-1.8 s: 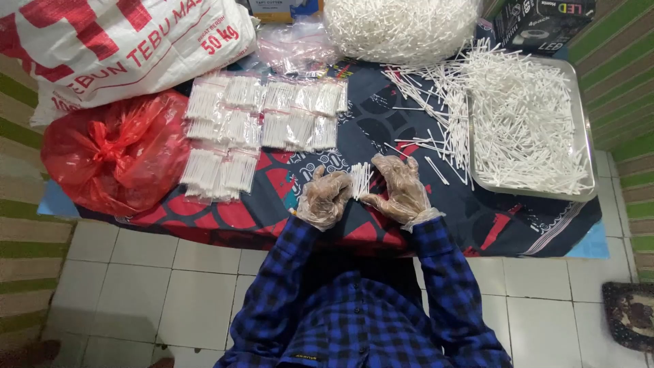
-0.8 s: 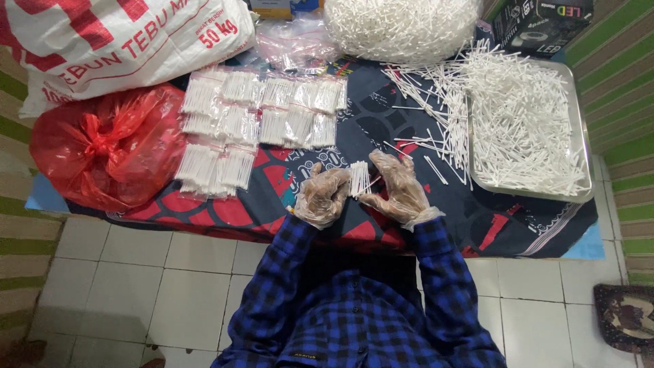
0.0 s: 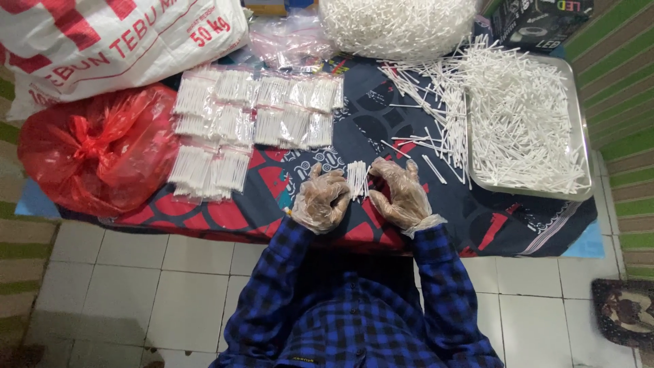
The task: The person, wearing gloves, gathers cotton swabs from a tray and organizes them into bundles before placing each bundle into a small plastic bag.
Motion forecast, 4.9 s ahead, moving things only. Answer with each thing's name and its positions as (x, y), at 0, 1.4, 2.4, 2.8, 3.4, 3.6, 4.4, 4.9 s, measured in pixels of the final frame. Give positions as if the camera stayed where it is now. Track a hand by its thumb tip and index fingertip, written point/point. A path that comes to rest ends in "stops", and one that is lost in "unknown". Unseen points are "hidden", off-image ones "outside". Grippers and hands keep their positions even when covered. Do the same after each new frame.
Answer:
few white cotton swabs: hidden hidden (382, 98) (378, 98) (380, 104) (391, 111) stops
left hand: (349, 181)/(347, 187) (368, 115)/(370, 111) (392, 100)/(391, 99) (391, 97)/(382, 90) (388, 102)/(383, 96) (400, 116)/(399, 108) (407, 120)/(402, 99) (398, 122)/(396, 94)
right hand: (369, 194)/(370, 167) (425, 107)/(425, 107) (384, 106)/(382, 97) (381, 112)/(380, 110) (403, 101)/(398, 99) (395, 102)/(396, 93) (394, 114)/(396, 108) (401, 114)/(401, 105)

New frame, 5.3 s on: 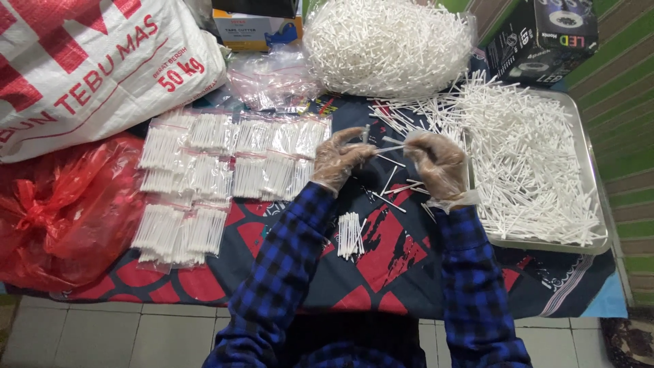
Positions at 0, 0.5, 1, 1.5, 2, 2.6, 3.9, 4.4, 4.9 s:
few white cotton swabs: (386, 149) (364, 145) (378, 153) (380, 153) (363, 150) (379, 154) (369, 198) hidden hidden
left hand: (377, 151)/(367, 131) (371, 144)/(362, 138) (378, 156)/(382, 147) (373, 150)/(372, 141) (367, 143)/(364, 137) (379, 148)/(383, 144) (359, 178)/(360, 148) (322, 235)/(326, 229) (335, 234)/(340, 218)
right hand: (408, 147)/(405, 140) (373, 158)/(375, 154) (391, 150)/(390, 131) (400, 153)/(401, 140) (404, 159)/(408, 161) (384, 154)/(382, 145) (375, 181)/(371, 176) (344, 223)/(337, 205) (351, 247)/(365, 220)

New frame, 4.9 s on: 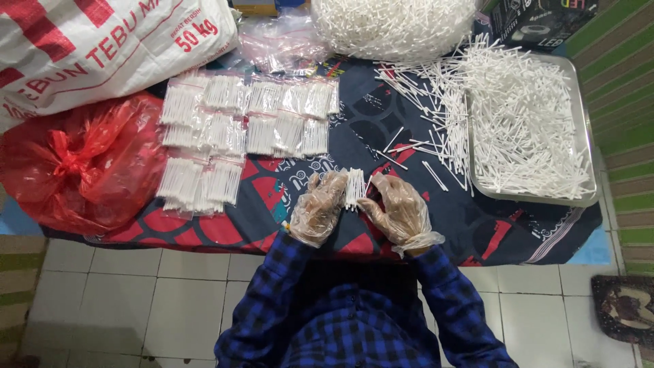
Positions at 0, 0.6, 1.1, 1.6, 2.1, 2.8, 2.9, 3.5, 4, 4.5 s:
small clear plastic bag: hidden hidden hidden hidden hidden hidden hidden (286, 12) (344, 85) (381, 110)
left hand: (344, 195)/(348, 178) (345, 194)/(348, 175) (342, 192)/(343, 182) (323, 191)/(316, 177) (287, 104)/(272, 90) (273, 57)/(275, 54) (274, 57)/(274, 54) (282, 55)/(267, 29) (343, 65)/(342, 51) (386, 109)/(388, 99)
right hand: (360, 201)/(373, 177) (357, 203)/(362, 178) (357, 205)/(364, 182) (369, 185)/(374, 192) (335, 102)/(340, 103) (324, 13)/outside (336, 34)/(320, 17) (297, 9)/(301, 13) (341, 60)/(341, 57) (374, 101)/(372, 97)

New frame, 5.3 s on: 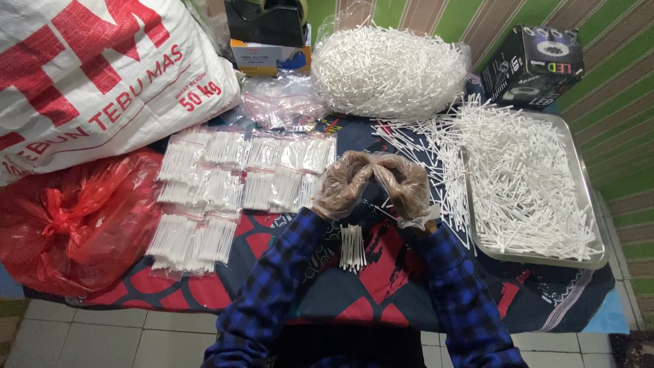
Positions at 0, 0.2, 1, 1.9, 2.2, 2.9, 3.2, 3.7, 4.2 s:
small clear plastic bag: (371, 168) (369, 169) (369, 169) (382, 171) (376, 178) (342, 185) (342, 190) stops
left hand: (375, 165)/(380, 160) (367, 164)/(371, 166) (380, 175)/(380, 166) (374, 173)/(384, 165) (364, 174)/(366, 181) (326, 195)/(328, 188) (312, 191)/(318, 174) (307, 186)/(314, 172) (319, 193)/(326, 183)
right hand: (375, 165)/(373, 162) (371, 166)/(369, 165) (376, 165)/(381, 163) (400, 162)/(396, 160) (388, 171)/(385, 166) (375, 205)/(381, 203) (346, 241)/(366, 239) (392, 225)/(400, 218) (379, 224)/(377, 222)

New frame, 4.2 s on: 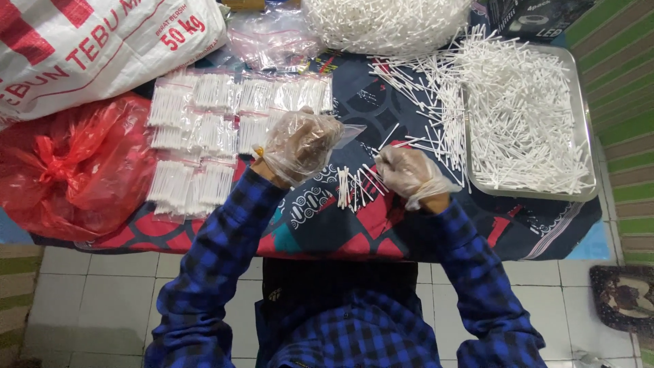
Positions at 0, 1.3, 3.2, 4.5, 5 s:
small clear plastic bag: (346, 134) (357, 146) (352, 142) (363, 148) (358, 149)
left hand: (317, 135)/(325, 125) (336, 141)/(342, 132) (333, 112)/(344, 118) (343, 138)/(357, 138) (338, 138)/(346, 124)
right hand: (380, 165)/(378, 164) (372, 137)/(384, 133) (389, 165)/(386, 171) (380, 138)/(391, 129) (382, 143)/(383, 127)

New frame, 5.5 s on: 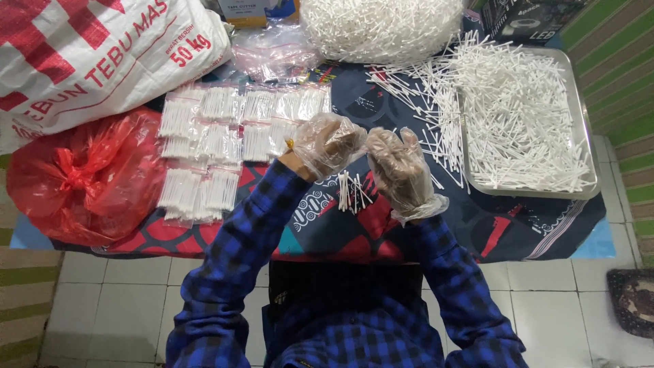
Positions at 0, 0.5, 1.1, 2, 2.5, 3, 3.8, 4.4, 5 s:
bundle of white cotton swabs: (353, 191) (348, 185) (357, 177) (379, 161) (382, 157) (385, 152) (365, 145) (346, 152) (334, 146)
small clear plastic bag: (354, 152) (345, 146) (342, 145) (349, 146) (348, 145) (356, 153) (358, 153) (348, 152) (341, 140)
left hand: (334, 143)/(340, 126) (323, 147)/(319, 118) (328, 148)/(321, 116) (338, 143)/(333, 123) (344, 142)/(338, 130) (355, 140)/(347, 137) (346, 138)/(359, 136) (340, 133)/(337, 143) (324, 109)/(330, 129)
right hand: (368, 150)/(366, 141) (343, 193)/(359, 186) (365, 180)/(365, 178) (375, 162)/(378, 152) (378, 163)/(382, 155) (400, 139)/(404, 143) (368, 132)/(373, 132) (370, 141)/(371, 125) (359, 174)/(377, 167)

